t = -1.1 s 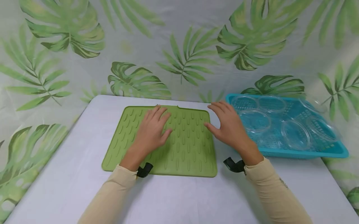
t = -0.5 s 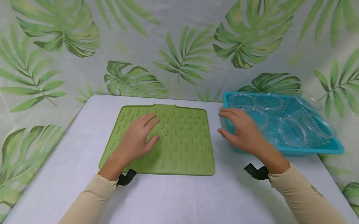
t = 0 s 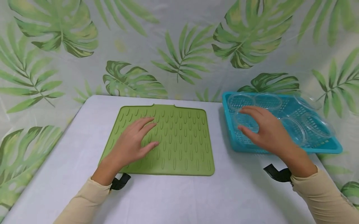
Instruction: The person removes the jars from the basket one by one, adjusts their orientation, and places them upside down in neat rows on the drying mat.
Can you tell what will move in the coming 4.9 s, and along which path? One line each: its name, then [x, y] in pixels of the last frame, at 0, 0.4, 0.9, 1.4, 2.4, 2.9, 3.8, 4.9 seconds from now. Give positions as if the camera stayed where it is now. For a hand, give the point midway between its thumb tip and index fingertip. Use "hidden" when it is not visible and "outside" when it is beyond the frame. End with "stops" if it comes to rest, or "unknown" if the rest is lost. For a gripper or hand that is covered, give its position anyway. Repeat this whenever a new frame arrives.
clear plastic jar: [248, 124] [248, 124] [248, 124] [248, 124] [248, 125] [253, 121] [255, 111] [219, 107]
left hand: [160, 133] [157, 135] [155, 134] [156, 133] [156, 134] [155, 134] [149, 133] [148, 132]
right hand: [241, 121] [245, 120] [255, 118] [257, 115] [254, 120] [261, 114] [262, 103] [217, 104]

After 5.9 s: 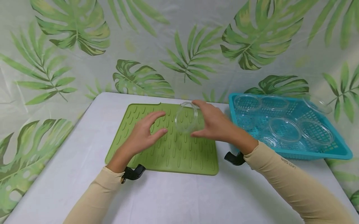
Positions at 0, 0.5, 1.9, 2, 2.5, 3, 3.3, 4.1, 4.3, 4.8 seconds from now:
clear plastic jar: [194, 120] [188, 123] [179, 128] [178, 129] [178, 132] [175, 133] [175, 131] [175, 121] [175, 122] [179, 127]
left hand: [169, 121] [170, 121] [176, 124] [175, 125] [167, 129] [164, 129] [163, 127] [163, 118] [163, 119] [153, 138]
right hand: [193, 118] [187, 121] [179, 128] [180, 129] [188, 133] [190, 133] [190, 130] [195, 117] stops

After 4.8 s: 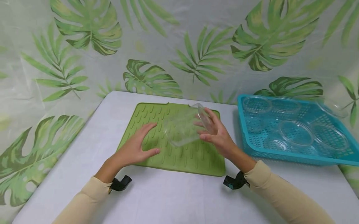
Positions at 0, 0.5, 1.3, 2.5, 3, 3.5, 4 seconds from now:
clear plastic jar: [187, 126] [195, 134] [205, 137] [190, 117] [174, 112] [165, 108] [153, 105]
left hand: [161, 136] [137, 149] [137, 152] stops
right hand: [203, 119] [212, 125] [220, 129] [194, 109] [179, 102] [171, 98] [158, 96]

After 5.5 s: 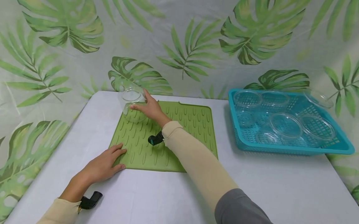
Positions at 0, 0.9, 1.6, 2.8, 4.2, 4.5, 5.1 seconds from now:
clear plastic jar: [279, 131] [279, 131] [279, 131] [279, 131] [279, 131] [279, 130] [272, 129]
right hand: [140, 97] [139, 98] [167, 99] [247, 111] [283, 124] [284, 125] [281, 122]

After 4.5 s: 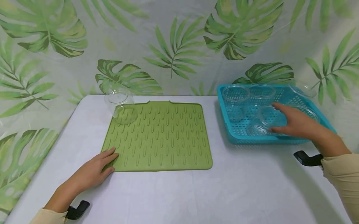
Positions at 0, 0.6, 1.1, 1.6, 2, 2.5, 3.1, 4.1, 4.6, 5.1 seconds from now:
clear plastic jar: [266, 122] [259, 122] [258, 122] [258, 121] [264, 117] [272, 112] [267, 107] [242, 104] [220, 105] [195, 108]
right hand: [270, 117] [267, 115] [265, 117] [265, 116] [270, 111] [283, 105] [274, 101] [246, 97] [218, 100] [193, 103]

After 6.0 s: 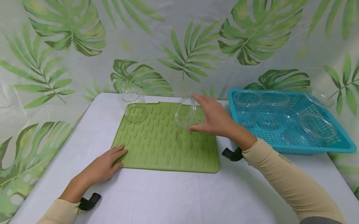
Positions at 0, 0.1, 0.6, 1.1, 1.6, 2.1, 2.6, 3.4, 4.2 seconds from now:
clear plastic jar: [195, 113] [196, 113] [198, 114] [196, 113] [191, 115] [190, 118] [190, 118] [188, 118] [194, 110]
left hand: [129, 156] [129, 154] [146, 137] [176, 118] [183, 110] [185, 113] [185, 114] [178, 114] [179, 104]
right hand: [193, 112] [193, 112] [196, 112] [194, 113] [189, 115] [187, 118] [187, 119] [196, 117] [210, 107]

